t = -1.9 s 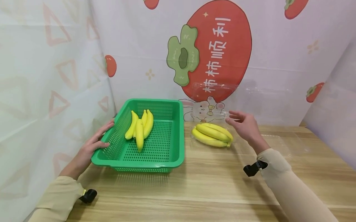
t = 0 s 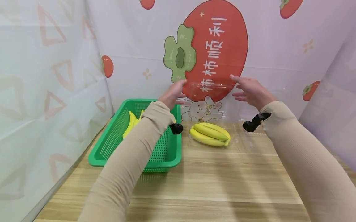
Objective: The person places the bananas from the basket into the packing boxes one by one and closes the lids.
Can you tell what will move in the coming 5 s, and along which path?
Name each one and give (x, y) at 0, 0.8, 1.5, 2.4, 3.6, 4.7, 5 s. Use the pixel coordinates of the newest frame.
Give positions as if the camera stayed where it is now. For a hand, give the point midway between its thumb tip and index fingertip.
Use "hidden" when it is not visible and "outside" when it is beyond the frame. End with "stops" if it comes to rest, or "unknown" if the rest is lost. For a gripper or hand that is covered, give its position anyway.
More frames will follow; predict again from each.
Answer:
clear plastic clamshell box lid: (211, 101) (212, 101) (213, 101) (212, 104) (212, 115) (213, 118) (211, 118)
left hand: (186, 80) (197, 81) (201, 81) (195, 87) (207, 109) (208, 114) (212, 121)
right hand: (233, 77) (233, 81) (238, 85) (236, 93) (230, 116) (238, 115) (240, 115)

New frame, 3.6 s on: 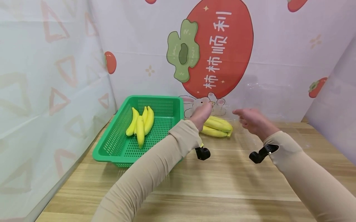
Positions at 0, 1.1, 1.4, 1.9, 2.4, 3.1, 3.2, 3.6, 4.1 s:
left hand: (211, 106) (212, 110) (216, 118) (213, 129) (207, 128) (202, 127) (202, 128) (200, 127) (199, 127)
right hand: (234, 113) (242, 113) (245, 112) (241, 122) (236, 130) stops

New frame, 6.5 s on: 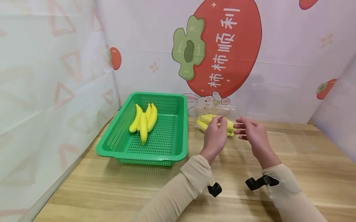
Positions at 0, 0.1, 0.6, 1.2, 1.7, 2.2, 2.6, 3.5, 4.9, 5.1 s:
left hand: (225, 116) (227, 116) (235, 113) (215, 101) unknown
right hand: (240, 119) (240, 118) (237, 114) (236, 106) (231, 105) (230, 104) (230, 104) (234, 108) (228, 109) (219, 108)

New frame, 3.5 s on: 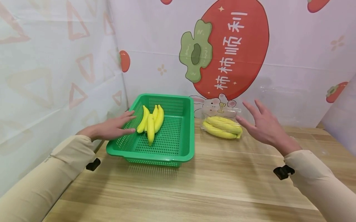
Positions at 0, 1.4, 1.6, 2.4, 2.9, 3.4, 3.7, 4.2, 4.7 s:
left hand: (135, 123) (128, 120) stops
right hand: (241, 110) (235, 111) (226, 109) (194, 102) (174, 98) (160, 92) (155, 90) (151, 93) (149, 101)

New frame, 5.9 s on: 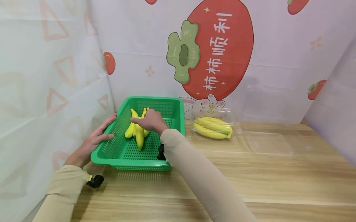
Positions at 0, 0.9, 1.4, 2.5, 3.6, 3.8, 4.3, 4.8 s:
yellow banana: (140, 134) (141, 135) (144, 135) (145, 125) (149, 104) (150, 101) stops
right hand: (137, 122) (139, 133) (140, 132) (144, 123) (146, 102) (146, 100) stops

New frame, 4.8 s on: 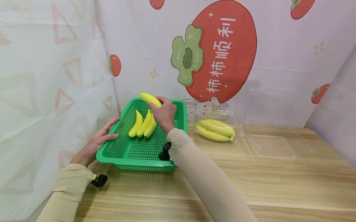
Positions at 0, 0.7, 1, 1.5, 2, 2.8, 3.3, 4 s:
yellow banana: (154, 101) (152, 99) (153, 96) (157, 92) (167, 87) (189, 86) (198, 91) (207, 102)
right hand: (151, 100) (150, 98) (153, 96) (156, 92) (167, 86) (190, 84) (200, 89) (210, 101)

